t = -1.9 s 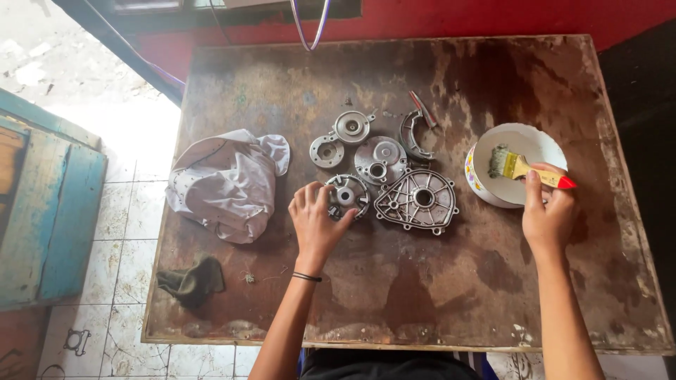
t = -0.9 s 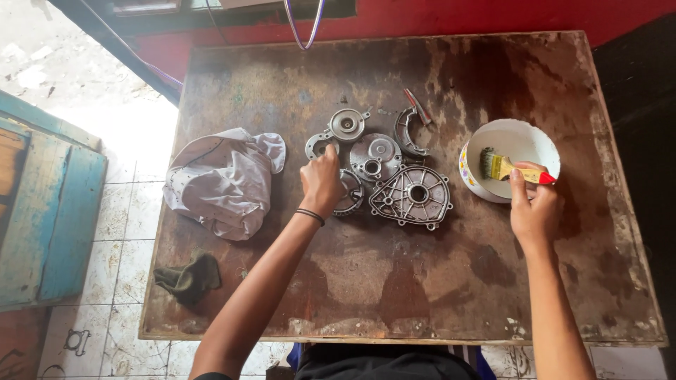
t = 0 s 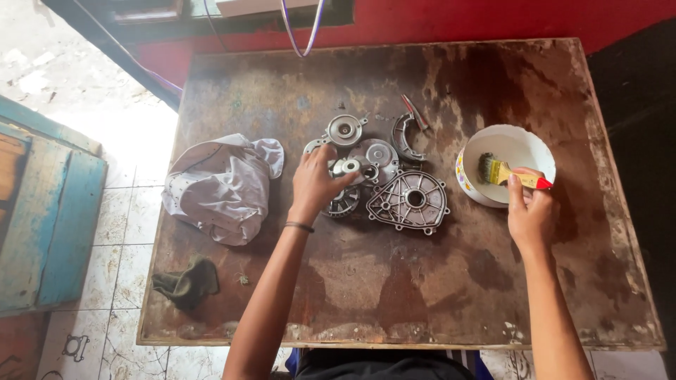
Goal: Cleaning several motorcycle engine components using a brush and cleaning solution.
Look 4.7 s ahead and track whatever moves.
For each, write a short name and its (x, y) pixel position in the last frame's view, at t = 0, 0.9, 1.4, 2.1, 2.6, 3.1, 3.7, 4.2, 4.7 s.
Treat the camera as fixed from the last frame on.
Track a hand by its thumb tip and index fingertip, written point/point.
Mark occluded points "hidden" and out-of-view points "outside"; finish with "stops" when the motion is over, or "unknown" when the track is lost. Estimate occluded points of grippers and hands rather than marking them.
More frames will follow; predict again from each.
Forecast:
wooden paintbrush with red tip: (512, 176) (511, 168) (531, 176) (393, 255) (375, 259) (383, 261) (413, 239) (421, 245) (418, 230)
round finned metal pulley: (341, 198) (327, 225) (323, 229) (377, 234) stops
small silver notched hub plate: (346, 169) (338, 204) stops
left hand: (356, 175)/(334, 155) (331, 252)/(323, 186) (338, 251)/(304, 202) (386, 257)/(359, 203) (380, 253)/(349, 205) (381, 256)/(347, 204) (385, 260)/(353, 207) stops
right hand: (513, 176)/(515, 170) (503, 166)/(511, 164) (526, 170)/(524, 166) (385, 260)/(385, 244) (369, 264)/(369, 253) (376, 266)/(376, 256) (405, 238)/(405, 231) (414, 247)/(413, 239) (410, 228)/(411, 220)

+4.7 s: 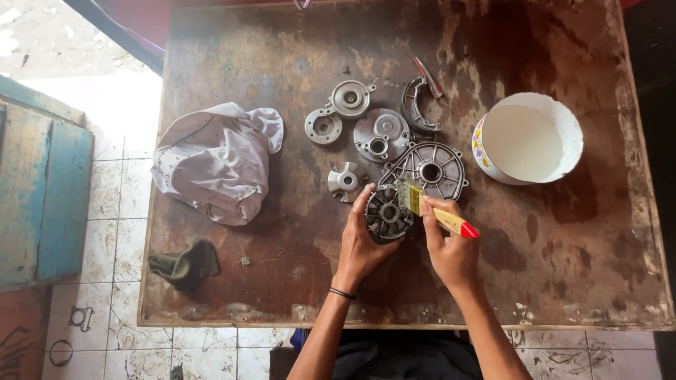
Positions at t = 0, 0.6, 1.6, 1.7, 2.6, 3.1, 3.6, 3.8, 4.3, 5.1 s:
wooden paintbrush with red tip: (435, 211) (422, 222) (551, 146) (518, 165) (392, 240) (394, 232) (406, 219) (407, 248) (390, 233) (489, 232)
round finned metal pulley: (389, 213) (389, 216) (390, 217) (389, 220) (392, 213) (393, 215) (390, 216) (392, 213) (387, 212) (367, 199)
left hand: (400, 239)/(367, 187) (398, 243)/(374, 190) (402, 244)/(371, 191) (401, 245)/(370, 192) (396, 238)/(361, 183) (397, 239)/(364, 185) (403, 241)/(366, 184) (402, 240)/(364, 183) (398, 236)/(356, 184) (385, 223)/(334, 169)
right hand: (427, 209)/(428, 200) (416, 226)/(415, 217) (540, 145)/(541, 139) (509, 168)/(511, 157) (385, 241)/(387, 231) (387, 237)/(389, 226) (398, 222)/(401, 211) (399, 251)/(401, 240) (381, 236)/(382, 225) (479, 230)/(476, 221)

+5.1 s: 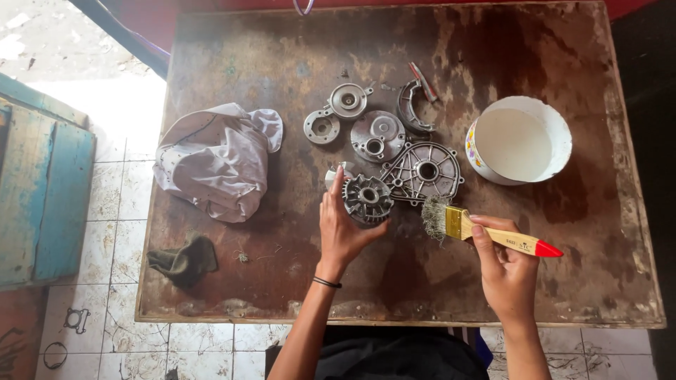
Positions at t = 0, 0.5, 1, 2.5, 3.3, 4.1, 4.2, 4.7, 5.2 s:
wooden paintbrush with red tip: (486, 231) (486, 238) (578, 156) (510, 173) (437, 233) (404, 248) (407, 254) (401, 266) (417, 257)
round finned metal pulley: (368, 198) (374, 203) (381, 201) (377, 191) (391, 217) (405, 220) (391, 213) (392, 220) (395, 214)
left hand: (385, 223)/(336, 168) (376, 237)/(406, 158) (394, 230)/(379, 162) (346, 173)/(388, 167) (368, 191)/(412, 190) (379, 197)/(426, 196) (363, 192)/(406, 182) (366, 195)/(414, 192) (369, 193)/(412, 186)
right hand: (476, 230)/(474, 220) (477, 236)/(474, 228) (571, 154)/(570, 149) (497, 172)/(499, 163) (428, 237)/(425, 228) (398, 247)/(402, 239) (397, 253)/(402, 246) (396, 269)/(401, 260) (410, 257)/(413, 251)

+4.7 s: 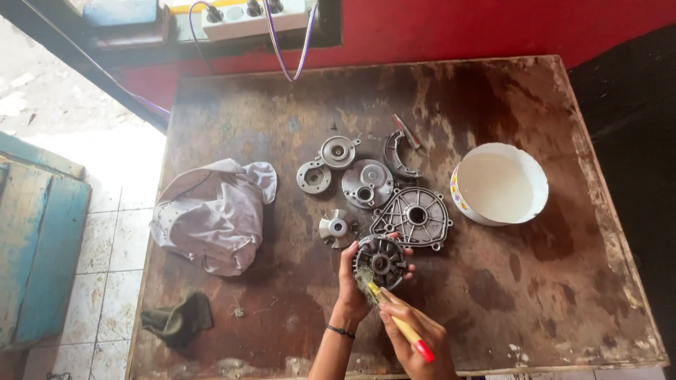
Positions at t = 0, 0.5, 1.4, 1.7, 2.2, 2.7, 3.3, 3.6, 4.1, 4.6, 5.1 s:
wooden paintbrush with red tip: (391, 310) (406, 299) (398, 289) (434, 257) (436, 228) (421, 211) (403, 271) (438, 242) (469, 258) (458, 267) (459, 268)
round finned metal pulley: (379, 263) (382, 256) (380, 243) (392, 252) (396, 217) (380, 188) (384, 215) (385, 225) (394, 232) (391, 240) (389, 240)
left hand: (353, 240)/(399, 233) (356, 237)/(396, 227) (354, 225)/(392, 213) (365, 233)/(398, 221) (372, 197)/(408, 188) (352, 175)/(389, 159) (353, 202)/(394, 185) (353, 208)/(388, 194) (363, 216)/(401, 203) (359, 221)/(401, 209) (356, 222)/(396, 210)
right hand: (386, 313)/(390, 304) (399, 300)/(401, 293) (396, 286)/(397, 278) (426, 256)/(428, 248) (429, 228)/(427, 222) (414, 207)/(416, 199) (409, 268)/(413, 265) (428, 240)/(432, 235) (461, 261)/(456, 255) (450, 269)/(448, 264) (443, 272)/(443, 266)

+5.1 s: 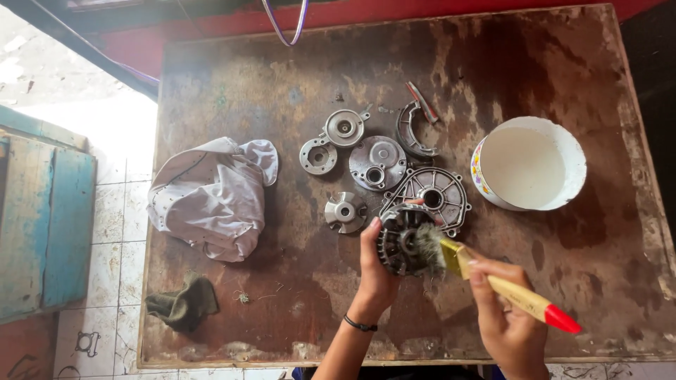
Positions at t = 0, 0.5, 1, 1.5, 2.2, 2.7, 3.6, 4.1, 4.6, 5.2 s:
wooden paintbrush with red tip: (488, 277) (495, 297) (443, 289) (435, 305) (425, 302) (451, 310) (424, 293) (589, 202) (560, 177) (413, 268)
round finned metal pulley: (408, 240) (420, 243) (406, 236) (395, 244) (398, 241) (393, 247) (390, 250) (383, 263) (397, 271) (396, 249)
left hand: (370, 218)/(417, 204) (383, 216)/(437, 205) (370, 211)/(422, 203) (352, 222)/(409, 211) (368, 237)/(389, 207) (344, 227)/(405, 208) (350, 229)/(403, 217) (393, 275)/(391, 233) (404, 299)/(416, 261) (404, 278)/(367, 239)
right hand: (469, 279)/(469, 271) (481, 294)/(479, 290) (432, 296)/(435, 291) (427, 304)/(430, 297) (418, 299)/(423, 288) (439, 313)/(438, 304) (414, 292)/(418, 284) (579, 197)/(579, 197) (553, 174)/(551, 176) (407, 267)/(412, 261)

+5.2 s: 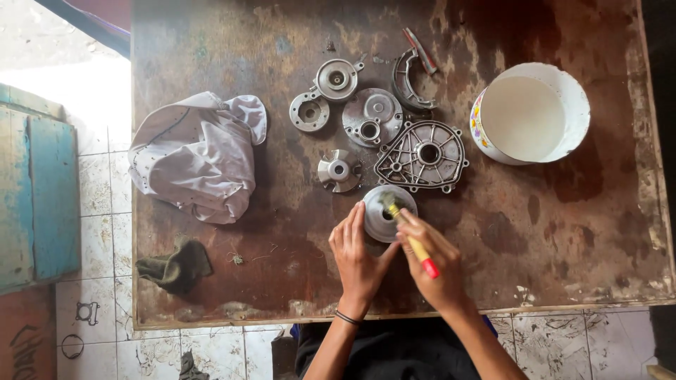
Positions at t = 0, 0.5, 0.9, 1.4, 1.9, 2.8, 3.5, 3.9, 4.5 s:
wooden paintbrush with red tip: (408, 232) (388, 224) (407, 212) (437, 222) (444, 238) (388, 249) (416, 251) (402, 260) (416, 249)
round finned metal pulley: (389, 213) (387, 215) (389, 219) (393, 223) (394, 224) (392, 219) (389, 226) stops
left hand: (397, 242)/(359, 205) (394, 242)/(350, 202) (398, 248)/(355, 204) (396, 253)/(356, 210) (399, 252)/(360, 212) (391, 249)/(355, 208) (398, 254)/(356, 210) stops
right hand: (402, 232)/(407, 225) (388, 223)/(390, 215) (402, 215)/(405, 208) (426, 226)/(428, 223) (428, 249)/(428, 237) (381, 257)/(382, 246) (408, 259)/(410, 250) (400, 260)/(405, 252) (411, 262)/(411, 247)

